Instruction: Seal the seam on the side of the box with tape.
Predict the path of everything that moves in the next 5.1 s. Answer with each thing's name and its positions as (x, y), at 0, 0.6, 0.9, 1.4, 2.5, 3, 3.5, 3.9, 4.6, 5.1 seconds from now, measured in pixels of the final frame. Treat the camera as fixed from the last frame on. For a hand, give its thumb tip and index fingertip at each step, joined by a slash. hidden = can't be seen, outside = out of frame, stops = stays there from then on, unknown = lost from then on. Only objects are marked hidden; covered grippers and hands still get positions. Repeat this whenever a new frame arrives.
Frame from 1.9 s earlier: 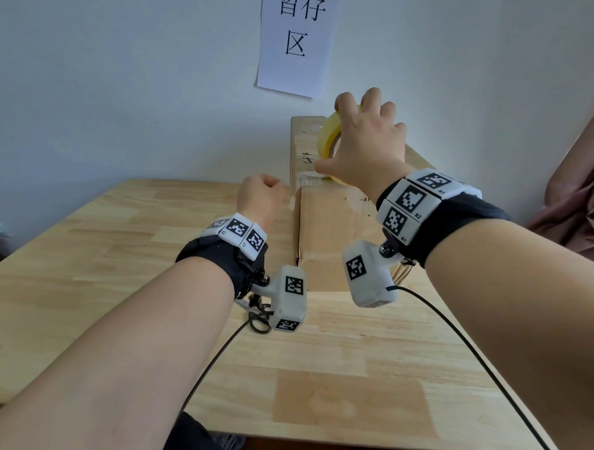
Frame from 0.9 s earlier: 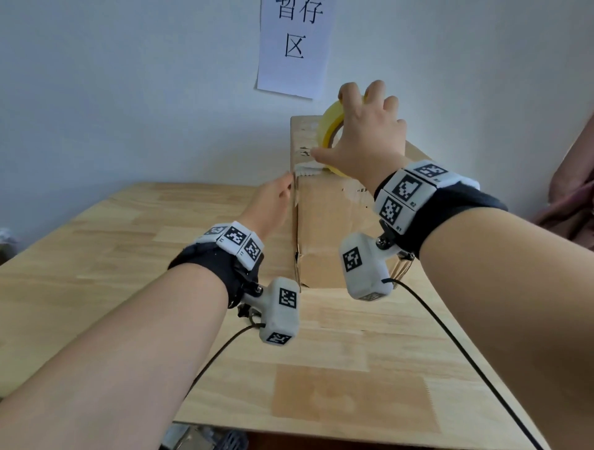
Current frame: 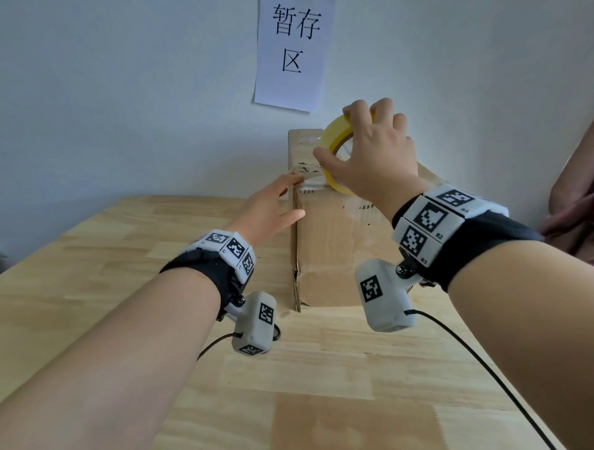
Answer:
yellow tape roll: (343, 153) (345, 153) (349, 152) (341, 139) (367, 154) (375, 153) (369, 140) (381, 151) (375, 158) (397, 155)
left hand: (303, 208)/(303, 176) (301, 195)/(301, 179) (302, 196)/(307, 172) (303, 195)/(309, 176) (293, 195)/(301, 174) (319, 195)/(324, 172) (316, 195)/(323, 177) (319, 193)/(324, 180) (308, 197)/(316, 174) (309, 194)/(321, 169)
right hand: (319, 148)/(351, 119) (320, 144)/(354, 119) (318, 150)/(356, 108) (309, 134)/(355, 99) (341, 145)/(369, 117) (352, 151)/(378, 110) (397, 127)/(397, 130) (397, 145)/(415, 163) (410, 157)/(398, 116) (437, 144)/(402, 103)

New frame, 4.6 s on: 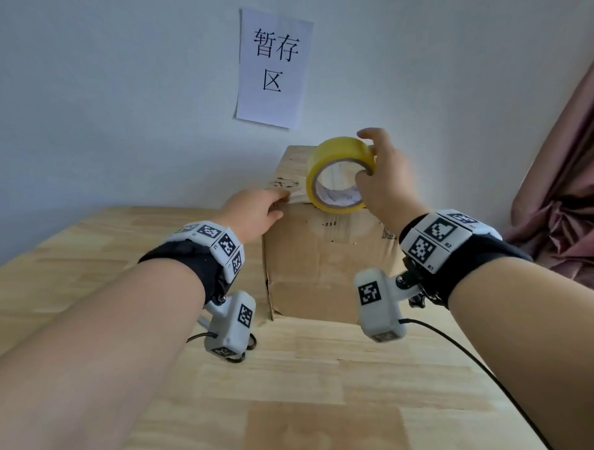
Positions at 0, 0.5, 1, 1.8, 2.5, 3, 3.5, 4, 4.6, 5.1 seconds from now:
yellow tape roll: (341, 175) (361, 172) (361, 174) (355, 172) (358, 171) (356, 159) (357, 172) (358, 172) (343, 172) (364, 163)
left hand: (280, 210)/(289, 189) (281, 207)/(293, 183) (293, 204)/(302, 192) (274, 212)/(269, 187) (295, 217)/(294, 190) (295, 221)/(293, 191) (313, 224)/(311, 193) (302, 218)/(290, 182) (297, 209)/(307, 193) (300, 208)/(306, 196)
right hand: (370, 175)/(359, 139) (395, 163)/(364, 126) (397, 159)/(378, 127) (325, 169)/(368, 143) (330, 165)/(371, 137) (332, 159)/(369, 124) (331, 175)/(367, 140) (331, 175)/(367, 138) (317, 139)/(362, 137) (340, 135)/(381, 127)

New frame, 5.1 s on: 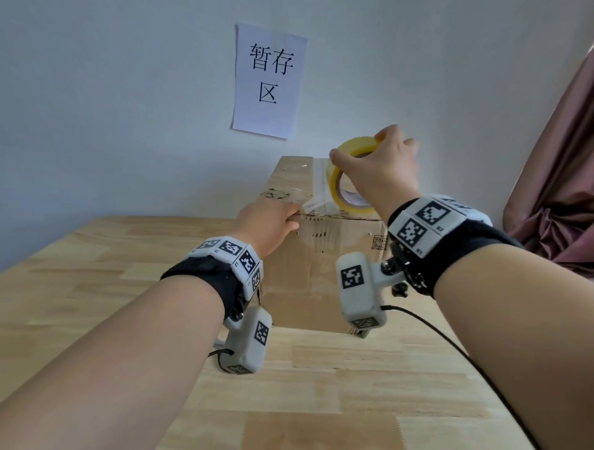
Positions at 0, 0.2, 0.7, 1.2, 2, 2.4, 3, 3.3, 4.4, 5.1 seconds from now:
yellow tape roll: (357, 175) (374, 187) (368, 186) (367, 187) (374, 173) (407, 188) (402, 189) (398, 189) (408, 191) (427, 187)
left hand: (296, 218)/(302, 207) (296, 219)/(297, 215) (317, 241)/(330, 208) (305, 228)/(301, 208) (322, 221)/(317, 213) (317, 221)/(326, 207) (331, 230)/(349, 204) (341, 234)/(351, 205) (361, 224)/(358, 206) (362, 220)/(356, 212)
right hand: (333, 149)/(373, 141) (344, 166)/(385, 150) (338, 174)/(372, 155) (336, 177)/(370, 155) (345, 168)/(386, 138) (376, 190)/(415, 157) (376, 184)/(408, 154) (372, 193)/(404, 158) (394, 168)/(437, 168) (400, 167)/(449, 158)

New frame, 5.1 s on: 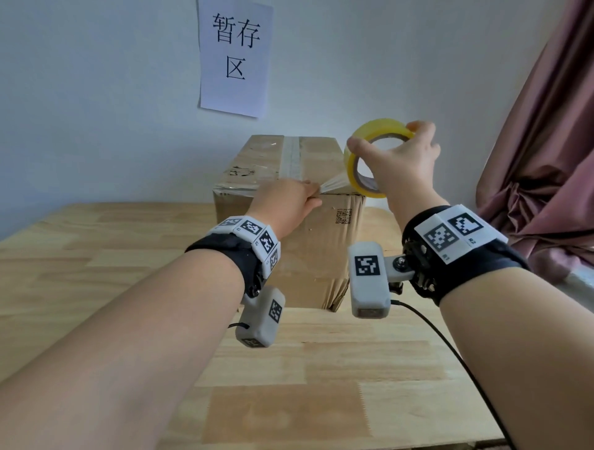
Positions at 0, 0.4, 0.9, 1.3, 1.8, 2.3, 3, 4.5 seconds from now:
yellow tape roll: (381, 158) (375, 162) (339, 160) (336, 149) (374, 168) (372, 180) (368, 177) (354, 250)
left hand: (319, 194)/(316, 187) (331, 210)/(338, 177) (306, 220)/(304, 181) (310, 214)/(308, 176) (318, 221)/(315, 186) (326, 224)/(325, 187) (314, 211)/(323, 181) (312, 207)/(320, 175)
right hand: (351, 137)/(402, 127) (344, 142)/(393, 130) (308, 142)/(360, 130) (307, 127)/(354, 111) (347, 151)/(389, 136) (346, 163)/(388, 147) (341, 159)/(381, 144) (353, 210)/(367, 211)

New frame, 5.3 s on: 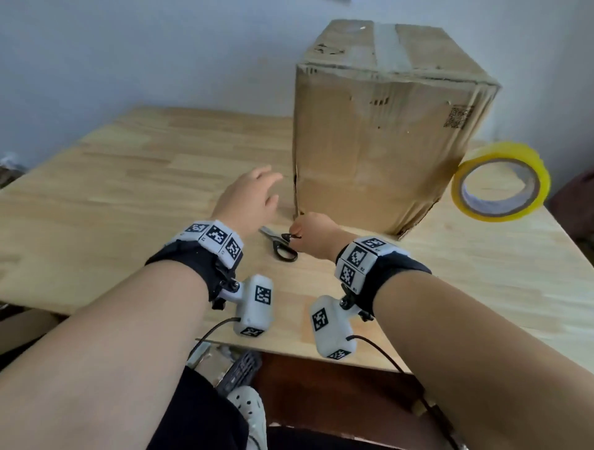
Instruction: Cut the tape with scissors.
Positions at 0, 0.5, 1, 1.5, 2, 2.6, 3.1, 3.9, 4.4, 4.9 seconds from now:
yellow tape roll: (500, 183) (500, 183) (500, 183) (500, 183) (500, 183) (500, 183) (401, 178) (378, 176) stops
black-handled scissors: (279, 243) (289, 241) (419, 210) outside outside (451, 96) (534, 120) (544, 110) (516, 111) (518, 114)
brown cardboard box: (382, 130) (382, 130) (382, 130) (382, 130) (367, 118) (336, 106) (341, 110) stops
left hand: (275, 193)/(281, 171) (283, 176)/(283, 155) (321, 107)/(316, 82) (449, 120)/(461, 58) (437, 99)/(449, 59) (358, 112)/(340, 108) (401, 137)/(396, 144) (374, 130)/(384, 131) (379, 135)/(381, 141) (379, 136)/(372, 148)
right hand: (292, 239)/(295, 238) (301, 250)/(297, 233) (414, 218)/(404, 201) (547, 141)/(571, 120) (501, 105)/(510, 90) (383, 130)/(399, 131) (453, 160)/(453, 154) (462, 149)/(440, 151) (438, 148)/(422, 145) (445, 159)/(431, 149)

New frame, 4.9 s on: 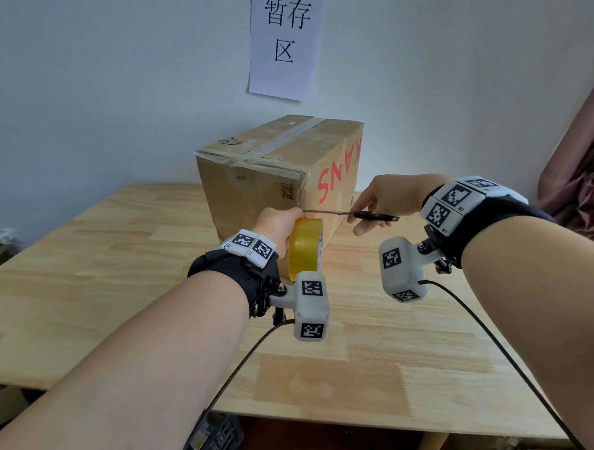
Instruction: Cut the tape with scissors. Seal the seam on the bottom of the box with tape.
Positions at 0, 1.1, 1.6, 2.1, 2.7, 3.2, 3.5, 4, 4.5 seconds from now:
yellow tape roll: (305, 249) (339, 295) stops
black-handled scissors: (354, 214) (384, 292) (367, 288) stops
brown cardboard box: (280, 190) (280, 190) (280, 190) (280, 190) (280, 190) (280, 190) (280, 190) (280, 194) (292, 200)
left hand: (306, 214)/(304, 222) (359, 298)/(365, 287) (344, 241)/(354, 233) (261, 184)/(266, 144) (266, 174)/(267, 154) (288, 182)/(293, 155) (287, 179)/(291, 154) (248, 177)/(225, 138) (248, 186)/(234, 164)
right hand: (349, 232)/(345, 222) (394, 301)/(388, 300) (359, 241)/(357, 224) (282, 190)/(287, 156) (318, 188)/(315, 161) (344, 195)/(347, 198) (340, 200)/(348, 190) (294, 188)/(313, 156) (328, 187)/(337, 162)

